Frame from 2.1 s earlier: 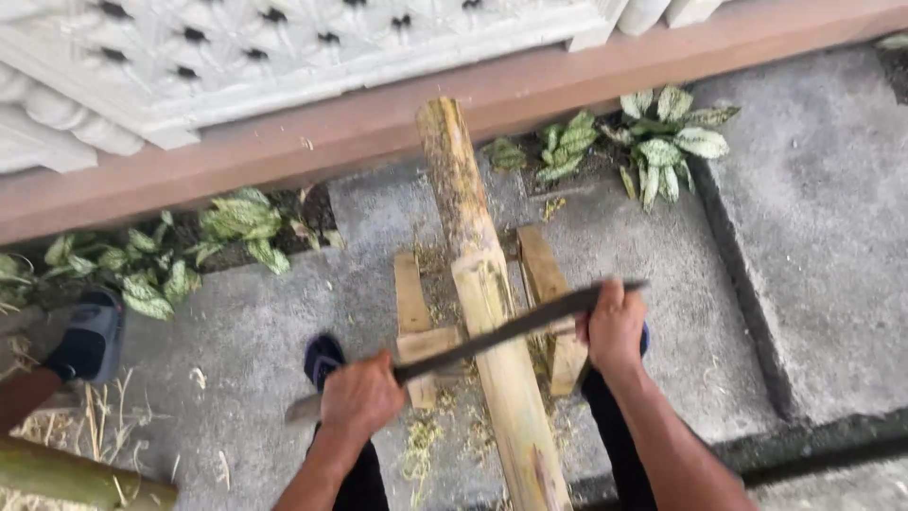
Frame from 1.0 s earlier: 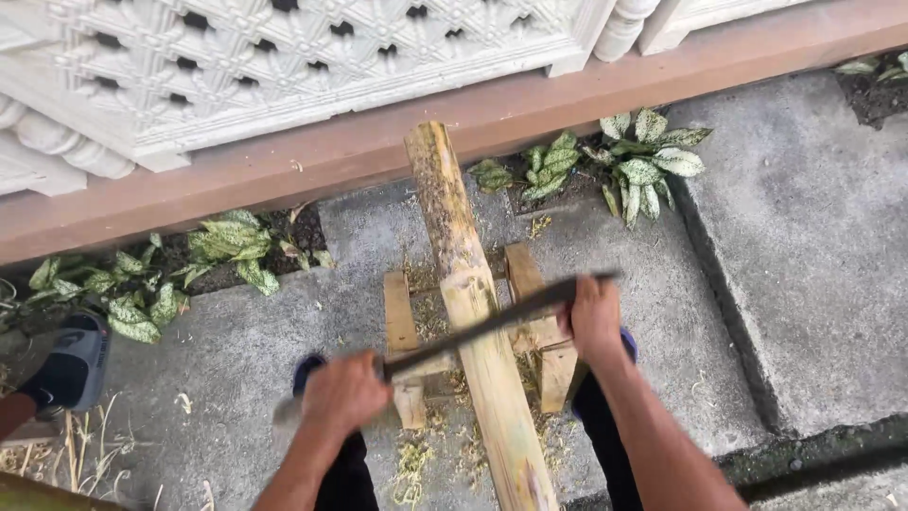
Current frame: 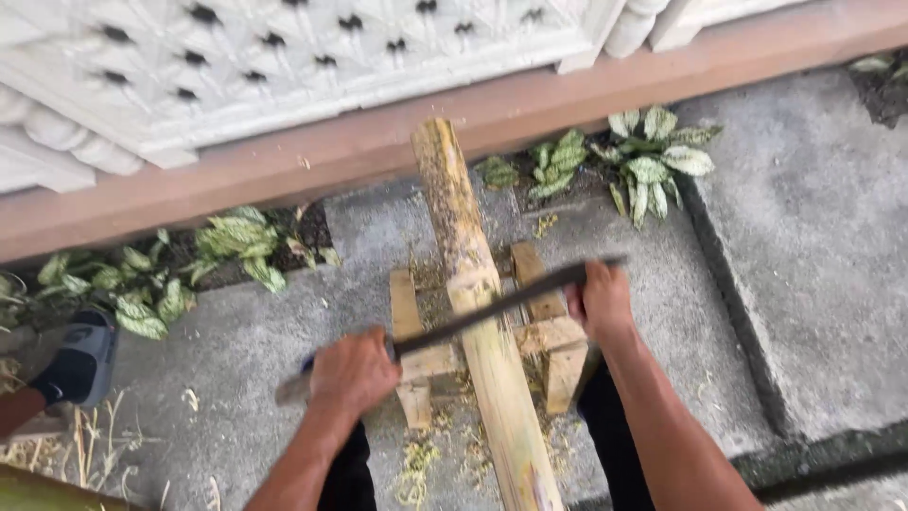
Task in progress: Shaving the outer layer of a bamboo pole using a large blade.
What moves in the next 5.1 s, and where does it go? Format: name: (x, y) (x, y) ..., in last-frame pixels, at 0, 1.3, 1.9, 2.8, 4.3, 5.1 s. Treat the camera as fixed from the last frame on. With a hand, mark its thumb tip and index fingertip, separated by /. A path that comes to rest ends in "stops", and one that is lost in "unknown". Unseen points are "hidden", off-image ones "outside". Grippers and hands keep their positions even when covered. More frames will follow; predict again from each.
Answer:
machete with long dark blade: (454, 326) (461, 306) (456, 362) (457, 334) (443, 317) (469, 358)
pale shaved bamboo pole: (484, 324) (484, 324) (484, 324) (484, 324) (496, 356) (511, 375)
left hand: (391, 359)/(376, 353) (394, 344)/(381, 331) (399, 379)/(376, 377) (393, 367)/(376, 351) (391, 371)/(380, 358) (416, 405)/(402, 392)
right hand: (590, 264)/(580, 280) (586, 240)/(570, 257) (599, 299)/(578, 304) (589, 269)/(579, 280) (499, 486)/(540, 415) (513, 486)/(558, 412)

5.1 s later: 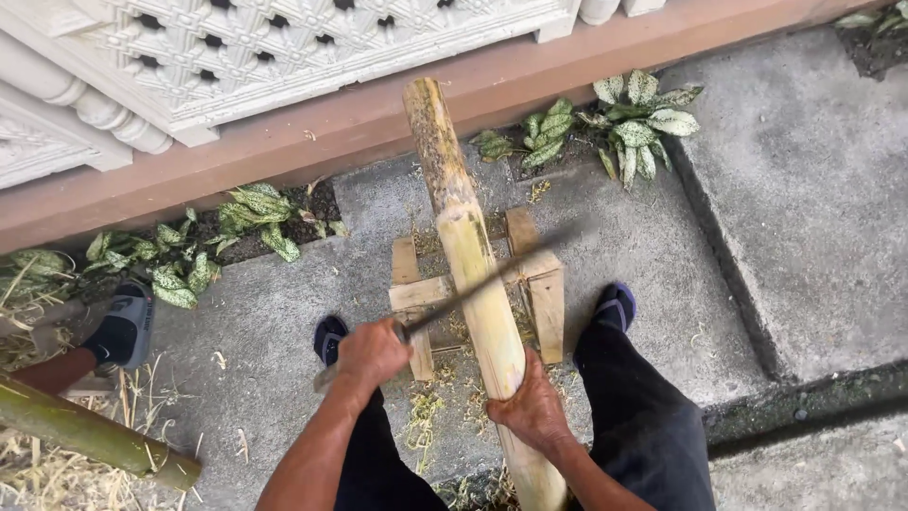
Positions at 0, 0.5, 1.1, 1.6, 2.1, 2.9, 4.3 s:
machete with long dark blade: (454, 304) (477, 312) (468, 364) (460, 302) (454, 244) (449, 228) (416, 183)
pale shaved bamboo pole: (482, 298) (486, 300) (474, 279) stops
left hand: (406, 344)/(394, 336) (418, 352)/(402, 330) (405, 408)/(393, 382) (400, 341)/(388, 323) (393, 290)/(380, 271) (385, 261)/(377, 254) (380, 243)/(367, 237)
right hand: (490, 407)/(534, 346) (496, 407)/(542, 346) (595, 299)/(584, 315) (571, 238)/(551, 256) (556, 175)/(539, 193) (554, 168)/(537, 172) (499, 101)/(484, 108)

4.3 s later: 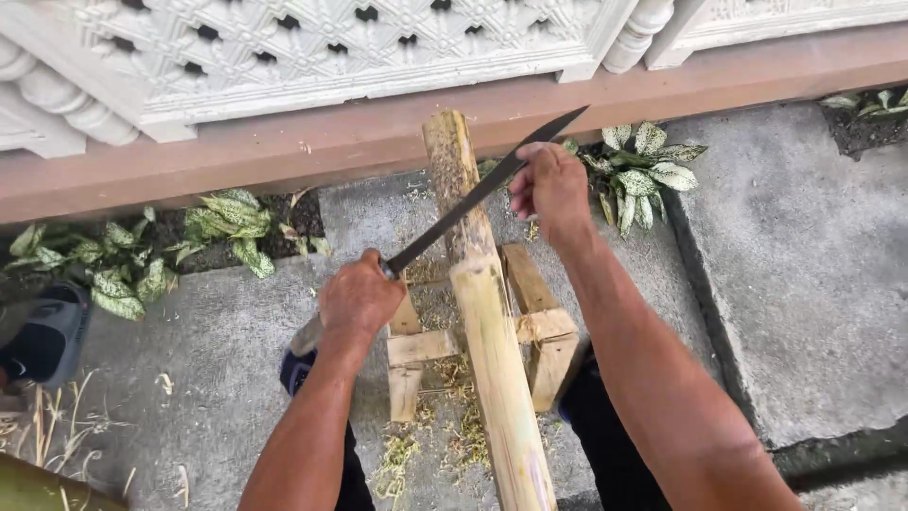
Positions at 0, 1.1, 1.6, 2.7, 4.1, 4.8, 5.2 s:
machete with long dark blade: (440, 229) (474, 335) (480, 367) (472, 305) (472, 290) (475, 323) (472, 326)
left hand: (395, 288)/(381, 280) (402, 356)/(395, 352) (410, 383)/(399, 381) (407, 321)/(399, 321) (409, 323)/(401, 320) (402, 343)/(399, 334) (403, 355)/(397, 344)
right hand: (538, 151)/(520, 156) (594, 280)/(578, 296) (608, 314)/(589, 320) (591, 262)/(576, 269) (579, 235)/(564, 247) (596, 258)/(576, 272) (588, 264)/(569, 286)

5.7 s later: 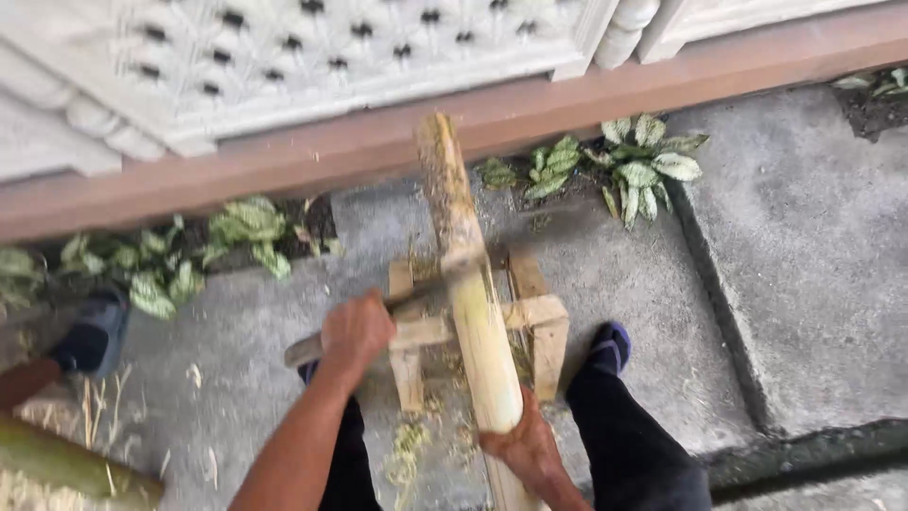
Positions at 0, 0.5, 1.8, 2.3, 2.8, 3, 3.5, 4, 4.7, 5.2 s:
machete with long dark blade: (426, 291) (444, 316) (465, 349) (468, 365) (463, 348) (465, 383) (471, 333) (469, 319) (466, 299) (476, 373)
left hand: (387, 313)/(380, 303) (383, 324)/(380, 312) (394, 381)/(385, 366) (401, 407)/(388, 392) (399, 389)/(387, 375) (400, 418)/(392, 408) (401, 356)/(399, 351) (403, 329)/(400, 332) (400, 316)/(399, 308) (411, 403)/(402, 391)
right hand: (484, 449)/(516, 397) (478, 435)/(524, 383) (499, 458)/(494, 413) (480, 455)/(516, 404) (566, 319)/(557, 331) (596, 307)/(586, 326) (597, 277)/(577, 300) (597, 258)/(579, 276) (591, 240)/(572, 253) (599, 312)/(583, 326)

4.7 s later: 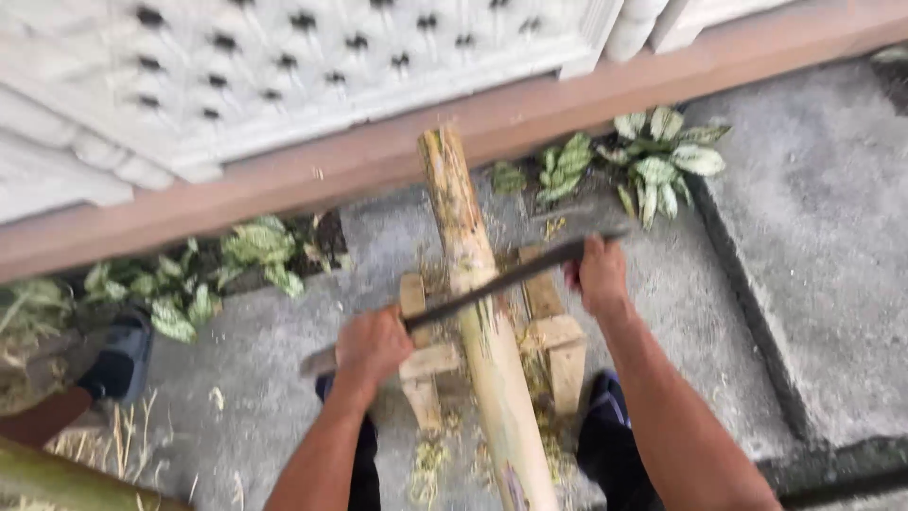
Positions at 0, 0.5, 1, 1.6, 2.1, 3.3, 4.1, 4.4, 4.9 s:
machete with long dark blade: (465, 299) (477, 374) (477, 347) (475, 301) (472, 295) (462, 327) (467, 361) (467, 361) (463, 295)
left hand: (398, 318)/(397, 310) (412, 406)/(403, 394) (411, 366)/(404, 365) (412, 322)/(408, 318) (415, 317)/(404, 322) (394, 343)/(385, 346) (399, 373)/(393, 369) (405, 375)/(398, 365) (398, 324)/(393, 322)
right hand: (594, 234)/(574, 248) (605, 308)/(588, 323) (608, 294)/(588, 304) (587, 264)/(576, 276) (594, 233)/(576, 248) (588, 266)/(571, 279) (596, 293)/(576, 305) (599, 292)/(579, 300) (588, 220)/(569, 240)

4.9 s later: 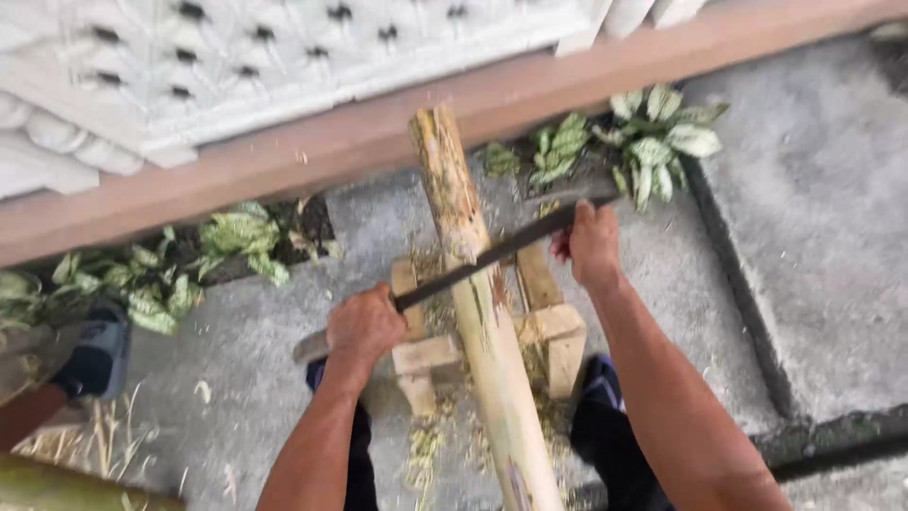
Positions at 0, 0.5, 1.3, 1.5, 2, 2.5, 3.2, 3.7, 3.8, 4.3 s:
machete with long dark blade: (458, 274) (474, 373) (471, 342) (470, 308) (465, 325) (467, 272) (455, 309) (462, 332) (466, 367) (474, 347)
left hand: (392, 305)/(387, 303) (412, 410)/(395, 394) (414, 365)/(398, 353) (399, 333)/(394, 329) (409, 343)/(391, 329) (399, 307)/(394, 305) (396, 341)/(382, 337) (392, 361)/(386, 362) (397, 403)/(385, 388) (400, 381)/(393, 376)
right hand: (586, 194)/(567, 216) (609, 309)/(590, 320) (606, 275)/(581, 291) (602, 242)/(589, 254) (604, 267)/(582, 277) (588, 196)/(576, 212) (583, 233)/(564, 256) (593, 261)/(573, 285) (601, 301)/(579, 324) (612, 289)/(596, 301)

